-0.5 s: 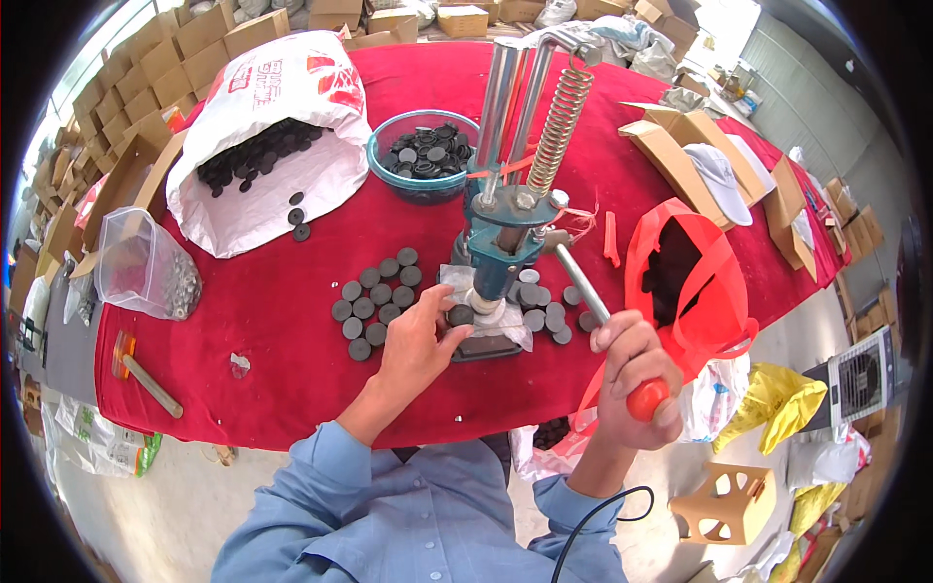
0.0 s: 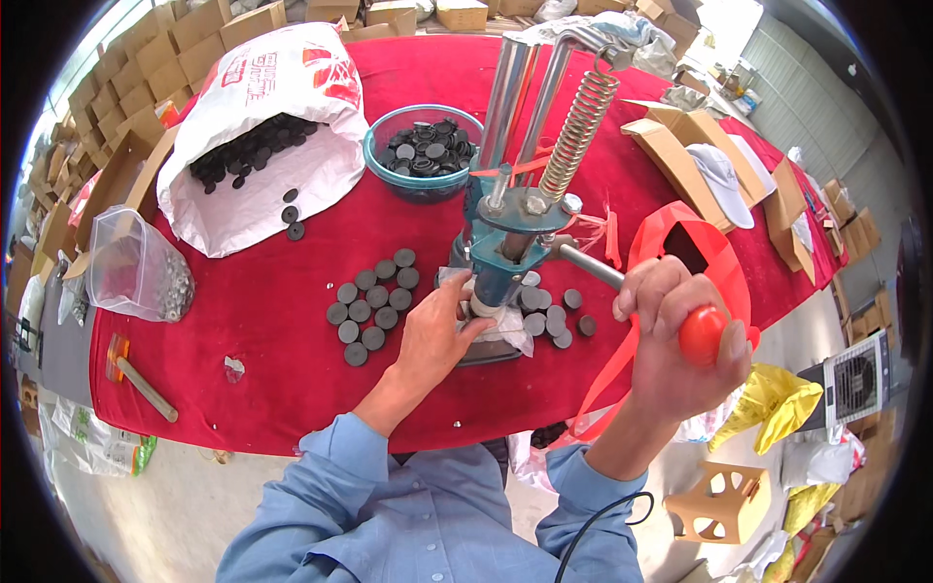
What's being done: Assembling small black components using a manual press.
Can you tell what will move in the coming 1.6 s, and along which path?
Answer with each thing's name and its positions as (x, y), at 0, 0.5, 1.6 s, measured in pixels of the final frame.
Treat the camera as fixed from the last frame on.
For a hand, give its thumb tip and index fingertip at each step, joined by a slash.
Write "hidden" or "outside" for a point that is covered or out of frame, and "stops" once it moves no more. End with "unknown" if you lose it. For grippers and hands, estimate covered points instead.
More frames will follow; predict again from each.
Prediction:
metal press lever with red knob: (630, 286) (596, 346) (625, 288)
left hand: (491, 324)/(468, 273) (415, 310)/(408, 293) (488, 324)/(471, 279)
right hand: (747, 329)/(654, 333) (644, 454)/(598, 430) (747, 348)/(653, 347)

